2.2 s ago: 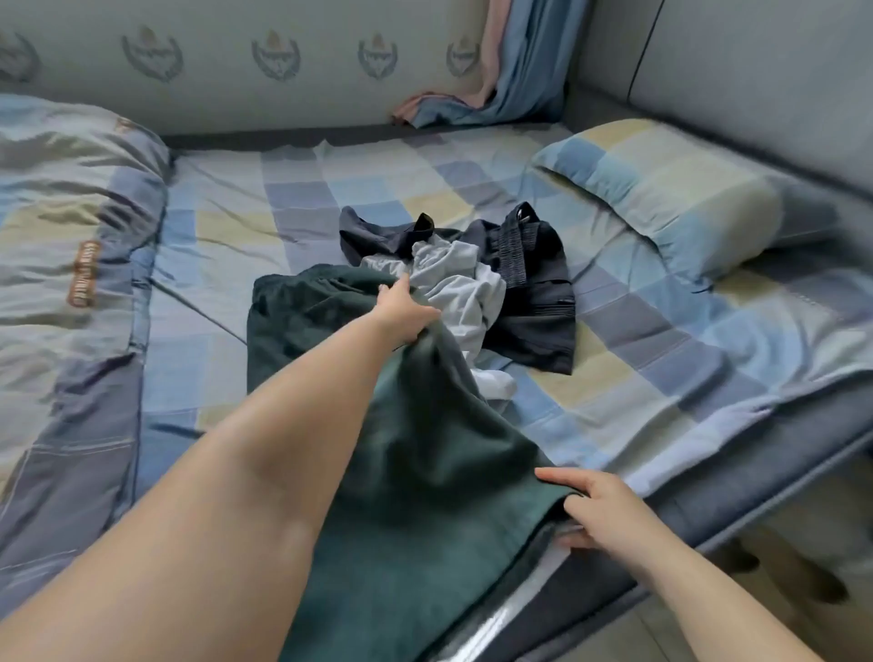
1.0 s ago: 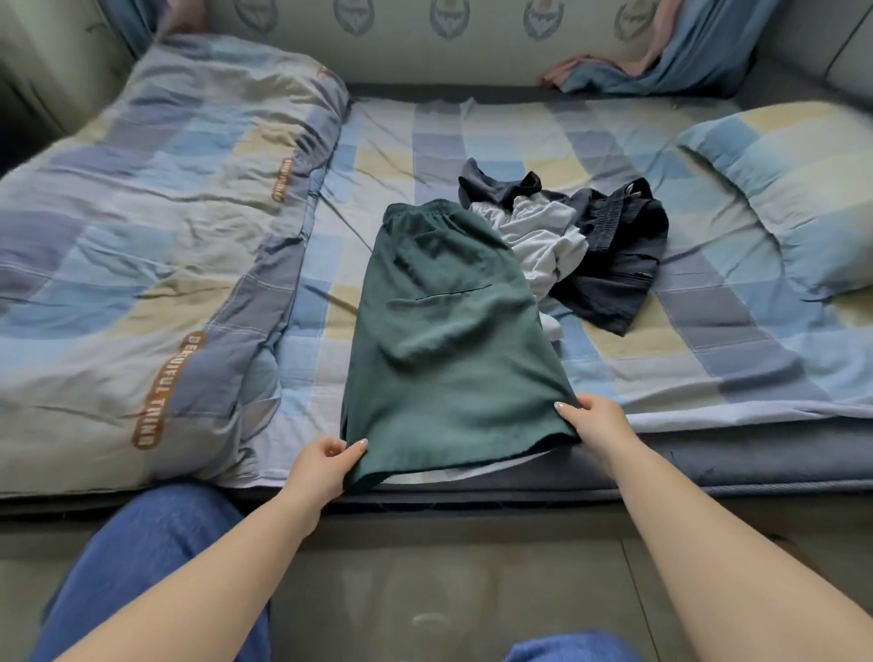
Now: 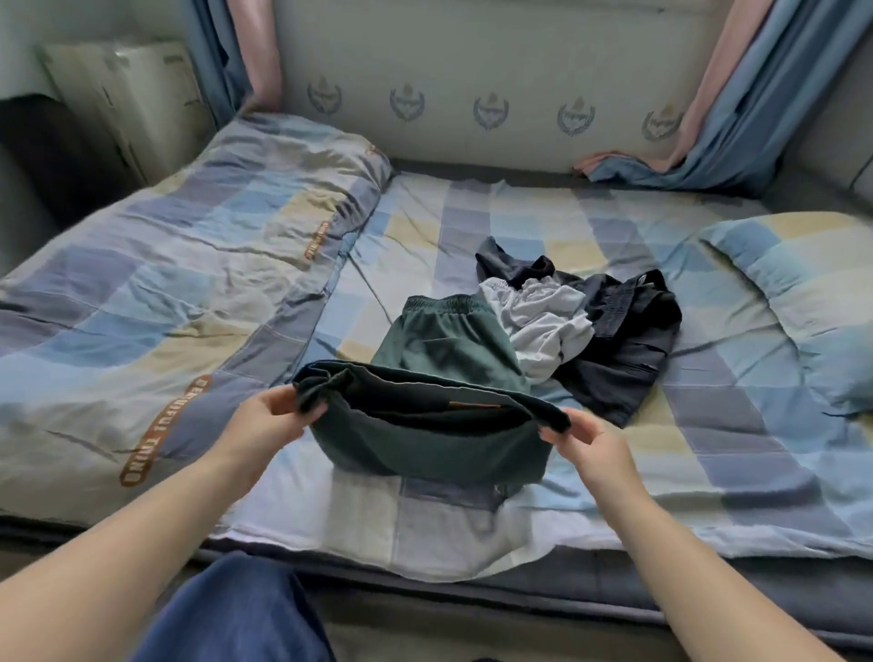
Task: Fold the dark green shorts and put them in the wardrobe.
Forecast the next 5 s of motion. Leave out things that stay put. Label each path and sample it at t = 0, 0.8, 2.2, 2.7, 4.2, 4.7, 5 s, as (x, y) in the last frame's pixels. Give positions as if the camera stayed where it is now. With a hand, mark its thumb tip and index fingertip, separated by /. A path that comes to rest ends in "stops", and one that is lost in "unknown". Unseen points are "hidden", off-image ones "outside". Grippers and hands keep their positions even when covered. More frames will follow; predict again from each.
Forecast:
dark green shorts: (436, 396) (442, 358) (436, 342) (436, 344) hidden hidden hidden
left hand: (323, 405)/(325, 396) (383, 303)/(373, 309) (402, 353)/(381, 319) (410, 368)/(409, 336) unknown
right hand: (545, 432)/(542, 415) (507, 305)/(522, 301) (463, 368)/(484, 332) (473, 378)/(474, 342) unknown

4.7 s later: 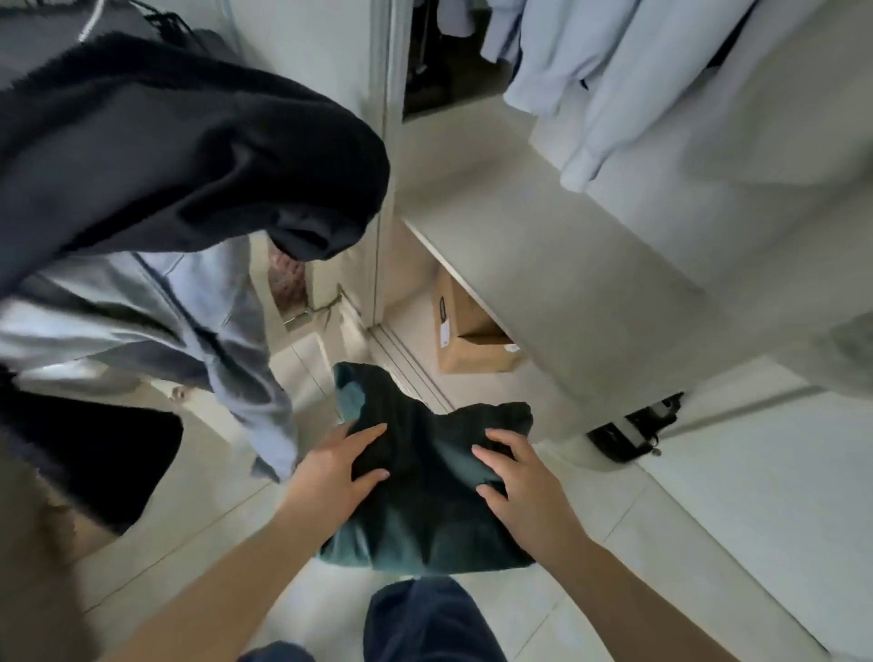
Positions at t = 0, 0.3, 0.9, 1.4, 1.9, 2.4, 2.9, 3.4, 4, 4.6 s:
dark green shorts: (426, 480) (475, 393) (549, 255) (552, 291) (553, 283) (538, 239) (527, 191) (538, 175) (535, 183) (535, 183)
left hand: (386, 467)/(382, 417) (440, 375)/(445, 337) (527, 237)/(541, 209) (511, 278)/(530, 247) (537, 303)/(543, 288) (529, 253)/(536, 237) (514, 206)/(521, 192) (517, 191)/(529, 178) (505, 192)/(512, 186) (456, 264)/(463, 246)
right hand: (477, 481)/(471, 444) (517, 405)/(516, 377) (597, 262)/(596, 242) (569, 334)/(605, 322) (543, 304)/(566, 293) (534, 255)/(553, 244) (518, 206)/(536, 197) (523, 190)/(544, 184) (528, 208)/(542, 194) (491, 265)/(505, 250)

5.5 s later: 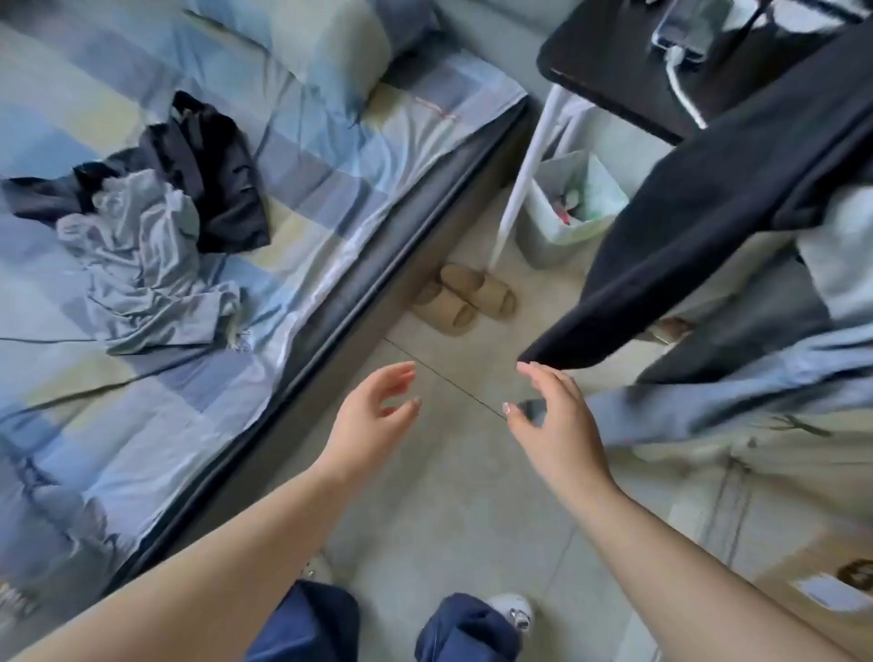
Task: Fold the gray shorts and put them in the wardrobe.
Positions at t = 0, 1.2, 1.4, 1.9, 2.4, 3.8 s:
gray drawstring shorts: (147, 262) (147, 262) (147, 262) (177, 295) (144, 286) outside
left hand: (417, 401)/(417, 365) (57, 239)/(49, 225) (43, 218)/(43, 210) (100, 251)/(82, 243) (46, 284)/(54, 282) outside
right hand: (507, 405)/(513, 364) (134, 207)/(124, 194) (111, 194)/(103, 190) (136, 220)/(124, 217) (144, 226)/(136, 224) outside

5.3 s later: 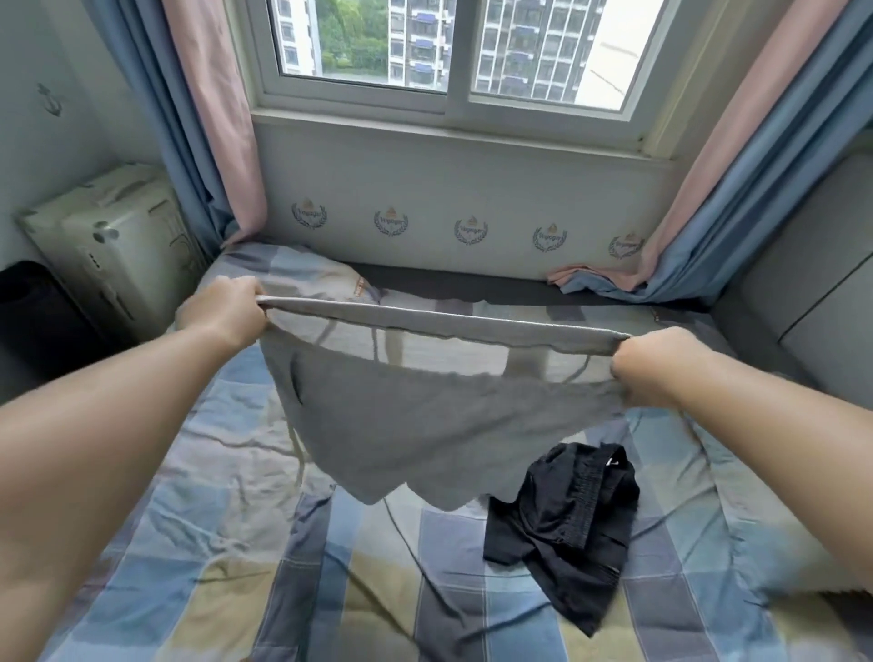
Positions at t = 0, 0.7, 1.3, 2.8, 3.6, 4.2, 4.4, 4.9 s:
gray drawstring shorts: (436, 403) (481, 483) (496, 466) (507, 379) (444, 581) (448, 582) (452, 581) (445, 579)
left hand: (247, 305)/(260, 306) (347, 405)/(338, 382) (340, 368)/(351, 363) (348, 379)/(359, 372) outside (332, 646)/(329, 642) (340, 590)/(336, 570) (340, 563)/(344, 540)
right hand: (628, 384)/(625, 378) (646, 374)/(658, 401) (670, 394)/(689, 374) (643, 427)/(644, 421) outside outside outside (349, 657)/(354, 647)

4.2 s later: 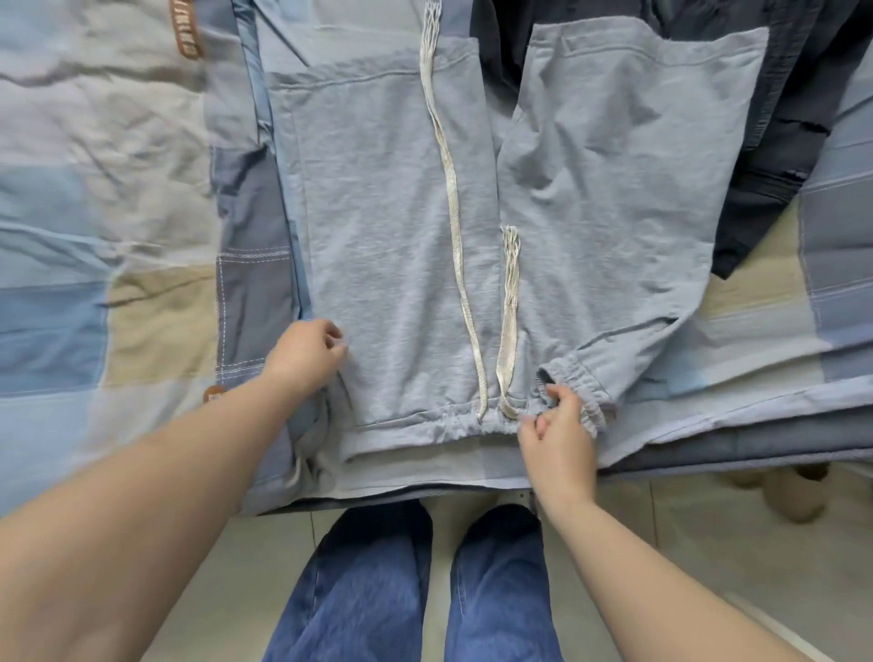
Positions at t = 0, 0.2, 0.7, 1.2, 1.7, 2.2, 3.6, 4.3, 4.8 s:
gray drawstring shorts: (498, 239) (501, 236) (487, 236) (488, 240) (496, 248) (499, 252) (645, 257) (613, 249) (586, 342)
left hand: (340, 343)/(337, 339) (330, 278)/(318, 253) (321, 243)/(318, 210) (322, 243)/(319, 214) (323, 239)/(324, 210) (321, 171)/(306, 132) (734, 182)/(748, 99) (541, 388)/(496, 351) (535, 496)/(531, 478)
right hand: (529, 415)/(546, 387) (385, 390)/(383, 359) (370, 350)/(374, 338) (571, 435)/(571, 427) (324, 376)/(312, 343) (376, 351)/(366, 334) (664, 390)/(663, 350) (640, 408)/(676, 356) (630, 519)/(637, 463)

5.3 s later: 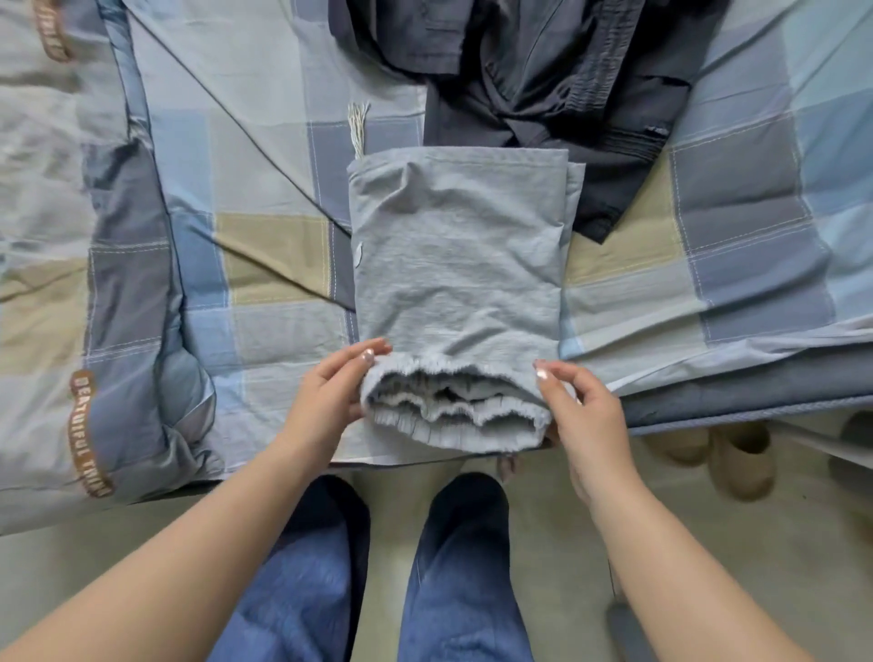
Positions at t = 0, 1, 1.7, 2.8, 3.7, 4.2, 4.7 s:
gray drawstring shorts: (461, 300) (459, 235) (463, 239) (464, 290) outside outside outside
left hand: (370, 357)/(388, 342) (391, 145)/(379, 147) (426, 255)/(413, 207) (419, 319)/(428, 282) outside outside outside
right hand: (534, 372)/(532, 371) (535, 145)/(547, 138) (499, 264)/(510, 214) (504, 334)/(503, 291) outside outside outside

